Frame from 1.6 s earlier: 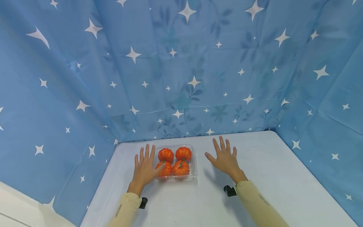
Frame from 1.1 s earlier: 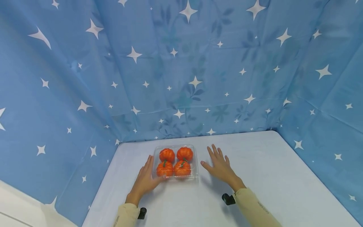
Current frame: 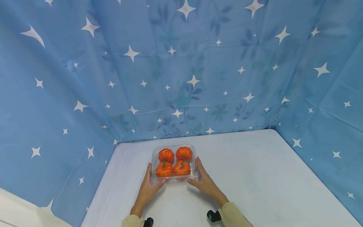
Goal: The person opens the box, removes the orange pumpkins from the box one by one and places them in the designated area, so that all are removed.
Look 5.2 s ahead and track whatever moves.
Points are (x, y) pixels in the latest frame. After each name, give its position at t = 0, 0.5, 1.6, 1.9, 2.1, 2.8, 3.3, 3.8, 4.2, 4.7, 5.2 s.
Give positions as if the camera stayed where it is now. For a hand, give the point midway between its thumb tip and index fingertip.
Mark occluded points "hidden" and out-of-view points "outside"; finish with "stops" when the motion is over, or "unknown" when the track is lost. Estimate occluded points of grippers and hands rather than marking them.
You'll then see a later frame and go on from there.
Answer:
left hand: (159, 172) (159, 172) (153, 173) (153, 173) (153, 173) (153, 173) (152, 174) (153, 178) (153, 178) (153, 178) (158, 177)
right hand: (194, 170) (194, 169) (192, 170) (193, 170) (194, 170) (197, 170) (197, 162) (195, 138) (195, 123) (196, 129) (197, 138)

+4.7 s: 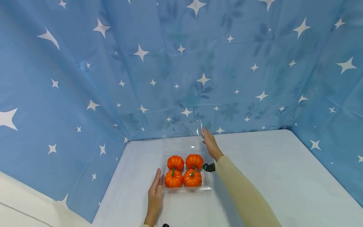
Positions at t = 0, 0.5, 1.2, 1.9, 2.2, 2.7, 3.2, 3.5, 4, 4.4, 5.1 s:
small orange pumpkin: (195, 162) (195, 162) (195, 162) (195, 162) (195, 162) (196, 166) (197, 165) (195, 162) (195, 160) (196, 158) (205, 155)
left hand: (162, 177) (167, 176) (172, 175) stops
right hand: (205, 128) (207, 138) (204, 143) (194, 148) (193, 160) (195, 161) (195, 161) (194, 158) (195, 154) (200, 151) (210, 150)

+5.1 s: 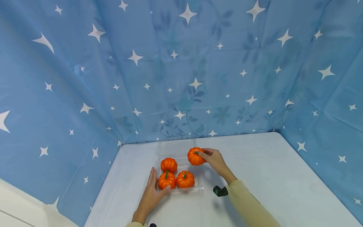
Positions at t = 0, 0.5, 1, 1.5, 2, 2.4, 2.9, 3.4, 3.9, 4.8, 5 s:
small orange pumpkin: (196, 156) (206, 158) (212, 161) (211, 165) stops
right hand: (203, 152) (213, 154) (219, 158) (218, 161) (217, 160) (219, 158) (220, 152) (213, 152) (197, 158) (185, 169) (185, 171)

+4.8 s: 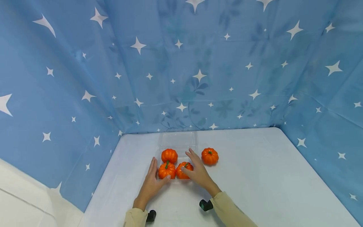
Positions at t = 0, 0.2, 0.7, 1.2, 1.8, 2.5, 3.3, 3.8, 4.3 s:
small orange pumpkin: (185, 170) (185, 170) (185, 170) (184, 170) (184, 169) (186, 165) (198, 163) (210, 164) (214, 168)
right hand: (186, 161) (185, 162) (184, 167) (184, 170) (184, 168) (185, 162) (197, 160) (209, 161) (214, 165)

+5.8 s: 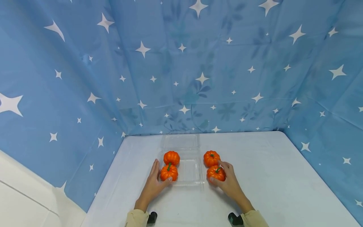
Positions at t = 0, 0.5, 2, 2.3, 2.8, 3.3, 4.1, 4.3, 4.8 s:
small orange pumpkin: (172, 158) (172, 158) (172, 158) (172, 158) (172, 158) (171, 159) (172, 157) (173, 155) (176, 152)
right hand: (217, 170) (216, 159) (184, 145) (178, 144) (171, 155) (172, 160) (174, 155) (174, 153) (181, 149)

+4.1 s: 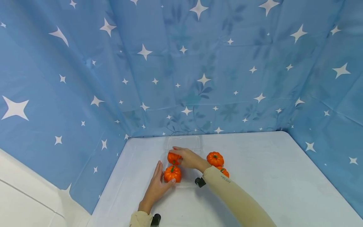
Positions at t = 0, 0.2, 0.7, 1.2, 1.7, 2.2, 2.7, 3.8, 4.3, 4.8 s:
small orange pumpkin: (175, 158) (176, 156) (179, 154) (184, 151) (192, 149) (205, 145) (219, 143) (235, 157) (233, 159) (233, 159)
right hand: (177, 157) (177, 155) (183, 150) (190, 148) (199, 145) (212, 142) (227, 140) (243, 155) (242, 158) (242, 159)

